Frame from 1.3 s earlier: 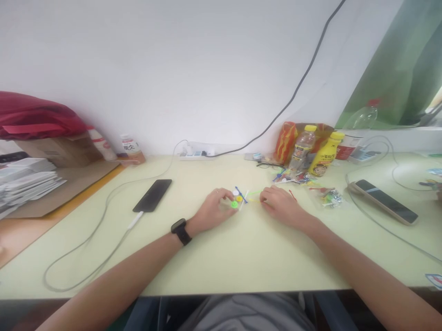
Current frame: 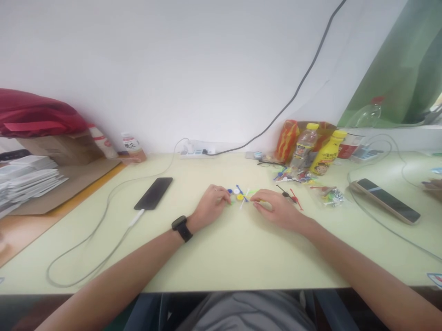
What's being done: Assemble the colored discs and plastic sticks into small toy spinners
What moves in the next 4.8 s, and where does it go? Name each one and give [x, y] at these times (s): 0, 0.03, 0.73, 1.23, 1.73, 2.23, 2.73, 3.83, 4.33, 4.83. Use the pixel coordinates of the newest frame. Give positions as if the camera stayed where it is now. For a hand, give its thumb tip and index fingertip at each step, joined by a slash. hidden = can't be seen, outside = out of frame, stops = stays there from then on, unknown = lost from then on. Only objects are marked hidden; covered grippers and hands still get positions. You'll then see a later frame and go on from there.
green disc: [229, 203] [225, 199] [222, 197] [225, 199] [229, 200] [231, 202] [233, 203] [238, 202] stops
green plastic stick: [253, 192] [253, 192] [253, 192] [253, 192] [253, 192] [253, 192] [255, 193] [262, 191] [254, 189] [240, 205]
left hand: [223, 200]/[231, 206] [223, 200]/[231, 206] [222, 202]/[232, 200] [229, 203]/[235, 200] [230, 203]/[237, 197] [232, 204]/[238, 199] [237, 206]/[239, 203] [242, 205]/[245, 205] [246, 212]/[245, 201] [246, 210]/[250, 201]
right hand: [257, 205]/[251, 205] [257, 205]/[251, 205] [256, 214]/[254, 218] [255, 211]/[250, 211] [256, 209]/[247, 208] [258, 203]/[254, 202] [263, 197]/[254, 193] [266, 192]/[262, 193] [260, 189]/[257, 187] [247, 204]/[241, 200]

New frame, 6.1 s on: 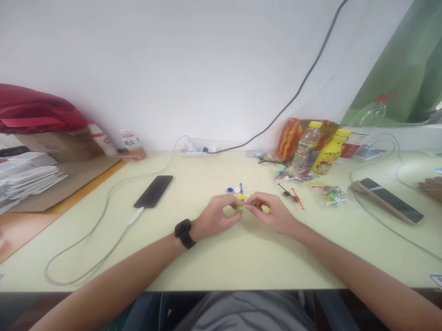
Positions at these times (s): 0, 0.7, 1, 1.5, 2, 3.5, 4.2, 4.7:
green disc: [240, 208] [243, 199] [243, 200] [243, 199] [244, 203] stops
left hand: [242, 213]/[246, 209] [241, 203]/[241, 197] [241, 204]/[242, 198] [241, 205]/[241, 199] stops
right hand: [249, 206]/[247, 209] [258, 202]/[265, 173] [257, 203]/[266, 175] [257, 201]/[264, 212] [248, 207]/[252, 205] [254, 204]/[251, 186] [260, 194]/[269, 223] [254, 198]/[257, 207]

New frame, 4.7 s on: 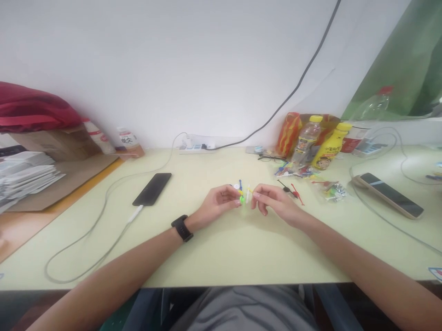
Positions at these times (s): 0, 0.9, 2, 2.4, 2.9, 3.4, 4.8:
green disc: [242, 200] [240, 199] [267, 192] [278, 189] stops
green plastic stick: [245, 200] [242, 200] [276, 183] [277, 185] [280, 190] [282, 195] [282, 195]
yellow disc: [240, 193] [240, 193] [240, 193] [236, 202] [243, 211] stops
yellow plastic stick: [254, 194] [254, 194] [254, 194] [259, 197] [263, 194] [244, 200] [239, 207]
left hand: [242, 204]/[241, 199] [240, 201]/[238, 197] [234, 203]/[241, 189] [238, 206]/[240, 203] [243, 211]/[248, 194] [239, 201]/[243, 203] [237, 209]/[242, 210]
right hand: [253, 194]/[257, 204] [255, 192]/[260, 198] [282, 188]/[286, 190] [259, 201]/[255, 200] [262, 196]/[262, 199] [250, 200]/[246, 203] [247, 209]/[244, 211]

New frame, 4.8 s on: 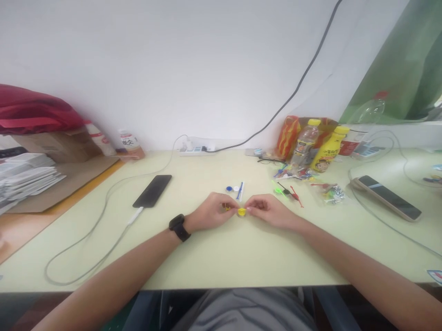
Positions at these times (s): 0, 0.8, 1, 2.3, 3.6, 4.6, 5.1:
left hand: [237, 211]/[242, 212] [233, 207]/[236, 209] [233, 209]/[237, 209] [230, 212]/[235, 207] [230, 194]/[237, 192] [226, 192]/[234, 187] [224, 196]/[236, 187]
right hand: [246, 210]/[244, 213] [251, 211]/[247, 210] [251, 212]/[248, 211] [252, 213]/[252, 210] [258, 191]/[280, 211] [257, 189]/[258, 201] [260, 196]/[260, 200]

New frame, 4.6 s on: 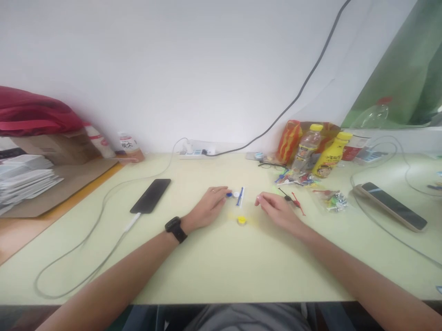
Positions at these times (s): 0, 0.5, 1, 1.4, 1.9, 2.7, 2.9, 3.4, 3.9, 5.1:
yellow disc: [242, 221] [242, 221] [242, 221] [242, 221] [242, 221] [242, 221] [242, 221] [242, 221] [242, 221] [270, 199]
yellow plastic stick: [242, 220] [242, 220] [242, 220] [242, 220] [242, 220] [242, 220] [242, 220] [242, 220] [242, 220] [268, 202]
right hand: [258, 195]/[259, 207] [261, 202]/[260, 206] [267, 200]/[261, 198] [260, 203]/[250, 196] [258, 203]/[252, 202] [257, 206]/[251, 208] [257, 207]/[252, 209] [257, 209]/[252, 209] [258, 208]/[253, 209] [274, 204]/[270, 206]

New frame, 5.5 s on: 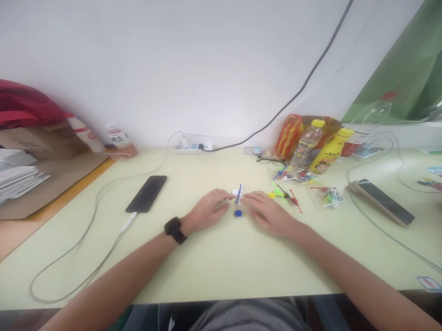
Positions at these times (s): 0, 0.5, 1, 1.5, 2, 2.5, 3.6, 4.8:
blue plastic stick: [238, 193] [243, 195] [250, 197] [249, 192] [249, 194] [249, 197] [237, 202] [235, 206]
white plastic stick: [240, 194] [246, 193] hidden hidden hidden [250, 188] stops
left hand: [230, 205]/[238, 199] [236, 214]/[242, 197] [233, 212]/[242, 208] [233, 209]/[239, 199] [236, 220]/[243, 210] [236, 213]/[239, 210] [228, 202]/[231, 202] [227, 207]/[229, 209]
right hand: [252, 212]/[239, 203] [248, 217]/[238, 211] [253, 211]/[246, 204] [255, 210]/[249, 199] [254, 211]/[247, 201] [254, 211]/[248, 202] [253, 209]/[247, 202] [248, 214]/[237, 208]

